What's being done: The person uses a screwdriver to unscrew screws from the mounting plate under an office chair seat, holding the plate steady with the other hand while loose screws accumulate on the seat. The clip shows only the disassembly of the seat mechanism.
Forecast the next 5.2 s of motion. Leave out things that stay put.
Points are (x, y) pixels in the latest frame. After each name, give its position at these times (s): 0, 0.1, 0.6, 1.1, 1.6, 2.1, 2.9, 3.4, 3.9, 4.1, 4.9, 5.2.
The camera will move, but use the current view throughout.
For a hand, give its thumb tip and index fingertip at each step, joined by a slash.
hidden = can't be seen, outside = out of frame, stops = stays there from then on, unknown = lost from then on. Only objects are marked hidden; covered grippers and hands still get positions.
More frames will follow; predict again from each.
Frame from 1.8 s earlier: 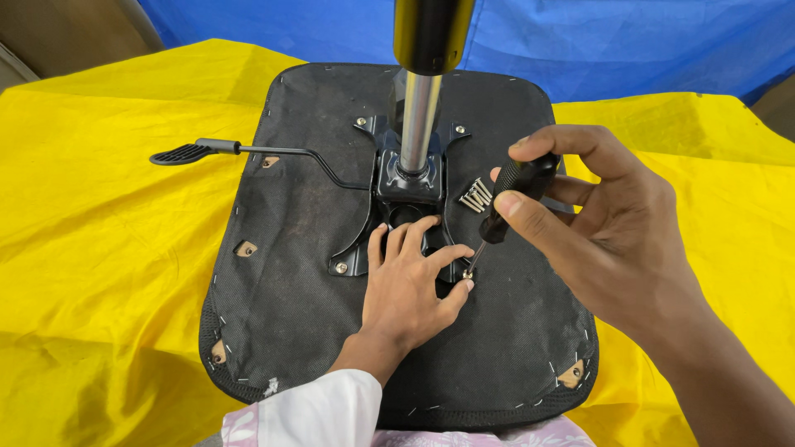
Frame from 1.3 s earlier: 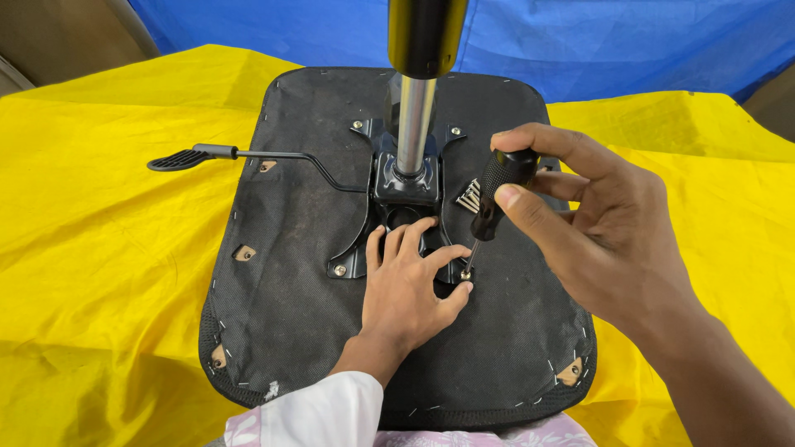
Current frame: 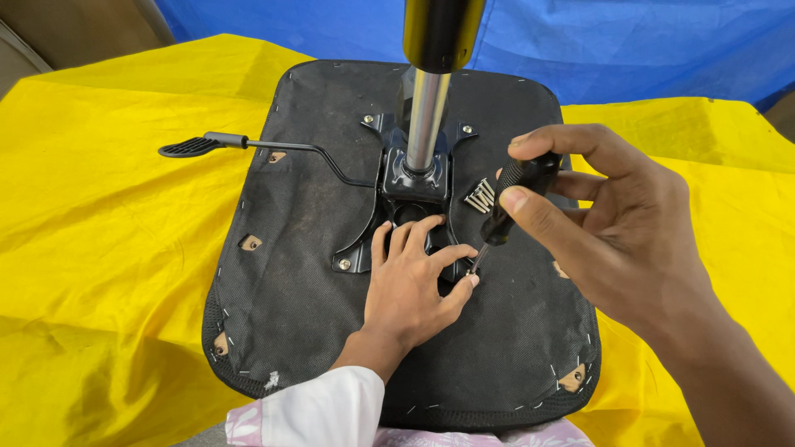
right hand: (517, 202)/(523, 157) (518, 201)/(530, 162) (524, 194)/(516, 149) (520, 194)/(514, 149) (511, 189)/(508, 148) (510, 197)/(517, 153) (515, 200)/(514, 153) (512, 195)/(514, 148) (511, 194)/(517, 151) (517, 198)/(510, 151) (527, 191)/(522, 145) (504, 205)/(506, 161)

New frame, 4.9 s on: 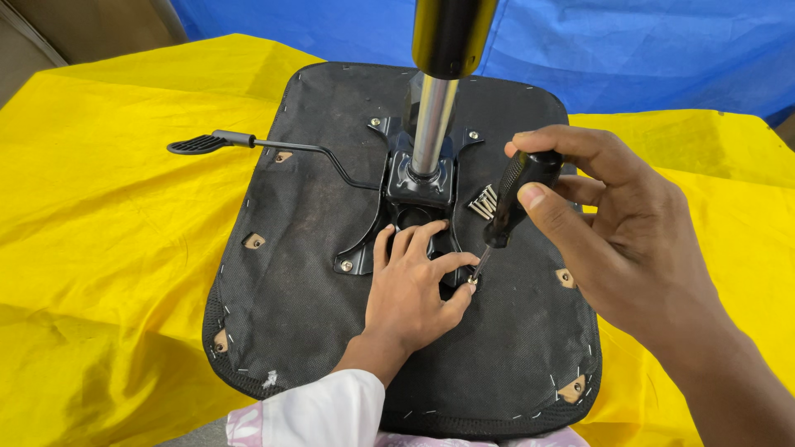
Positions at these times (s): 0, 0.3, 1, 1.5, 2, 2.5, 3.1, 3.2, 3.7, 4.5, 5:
left hand: (470, 287)/(472, 264) (469, 286)/(471, 264) (470, 287)/(473, 264) (471, 286)/(473, 264) (471, 287)/(473, 264) (470, 287)/(472, 262) (476, 290)/(464, 279) stops
right hand: (531, 197)/(527, 151) (508, 210)/(510, 167) (511, 206)/(516, 167) (514, 212)/(518, 167) (515, 213)/(518, 165) (517, 200)/(515, 159) (535, 191)/(519, 146) (515, 204)/(518, 152) (520, 205)/(505, 161) (517, 209)/(512, 162) (514, 210)/(508, 164)

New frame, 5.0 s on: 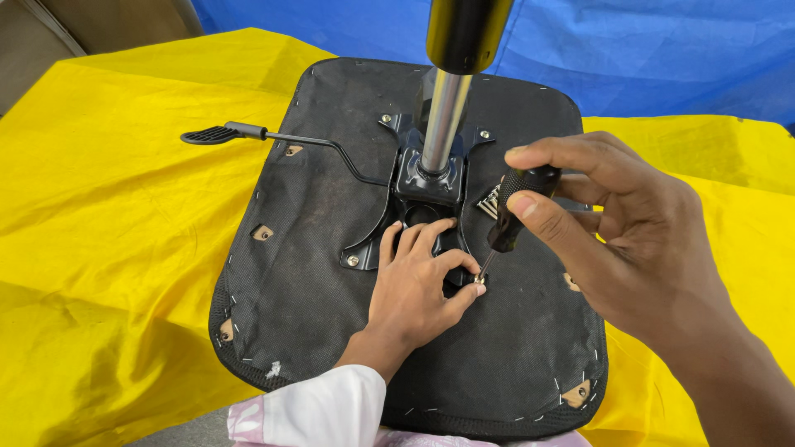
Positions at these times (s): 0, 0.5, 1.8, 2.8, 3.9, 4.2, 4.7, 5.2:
right hand: (523, 210)/(518, 164) (516, 214)/(522, 172) (527, 212)/(531, 175) (547, 207)/(547, 150) (531, 214)/(532, 173) (543, 212)/(520, 168) (551, 213)/(532, 173) (536, 217)/(550, 169)

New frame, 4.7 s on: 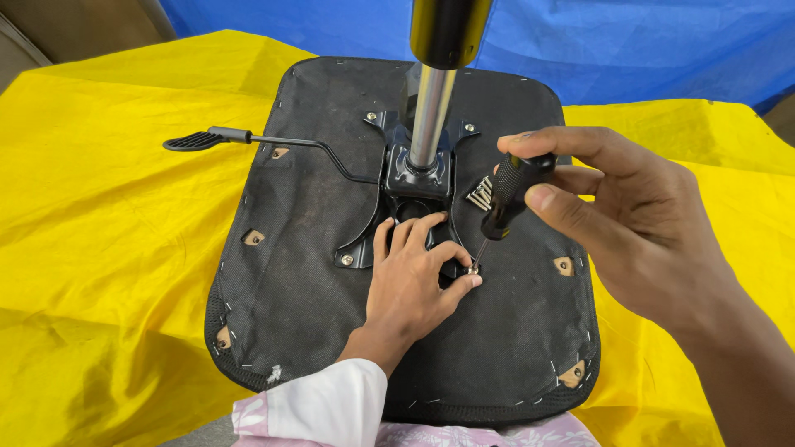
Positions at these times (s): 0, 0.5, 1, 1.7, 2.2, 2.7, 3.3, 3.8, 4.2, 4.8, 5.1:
right hand: (540, 198)/(520, 159) (526, 202)/(537, 155) (515, 209)/(526, 167) (520, 204)/(510, 155) (517, 207)/(517, 166) (525, 207)/(528, 161) (533, 204)/(522, 152) (517, 204)/(508, 150) (520, 205)/(506, 149) (537, 195)/(522, 148) (520, 203)/(516, 163)

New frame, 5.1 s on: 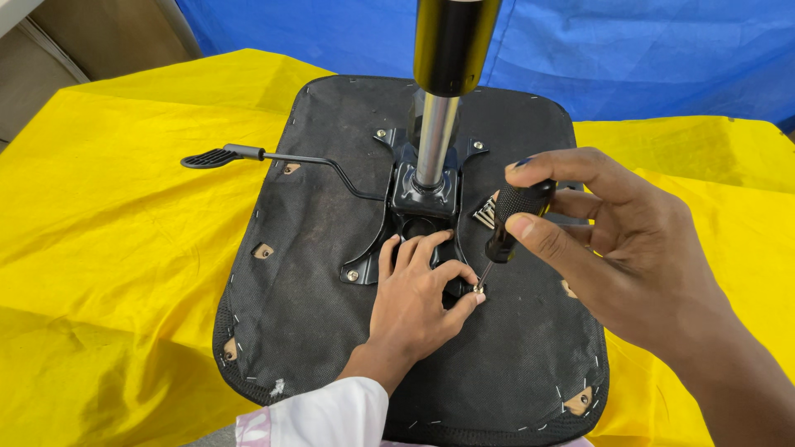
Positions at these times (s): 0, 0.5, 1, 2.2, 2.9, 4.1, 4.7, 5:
right hand: (520, 227)/(516, 186) (518, 224)/(518, 182) (532, 228)/(532, 176) (530, 223)/(538, 170) (525, 220)/(535, 175) (520, 228)/(517, 176) (528, 223)/(530, 167) (535, 216)/(529, 155)

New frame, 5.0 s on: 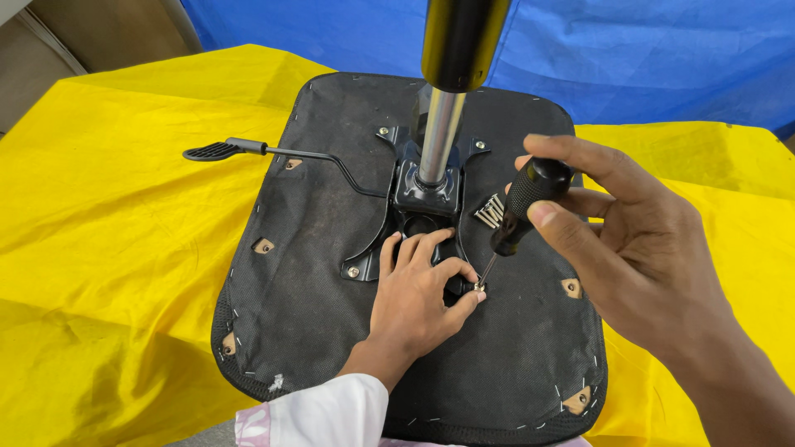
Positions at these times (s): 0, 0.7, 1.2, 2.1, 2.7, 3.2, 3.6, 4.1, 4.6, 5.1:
right hand: (540, 214)/(535, 154) (538, 216)/(528, 161) (535, 218)/(532, 161) (537, 228)/(539, 169) (531, 228)/(532, 171) (536, 212)/(536, 139) (527, 215)/(532, 159) (522, 208)/(536, 151) (518, 212)/(527, 154) (531, 208)/(535, 149)

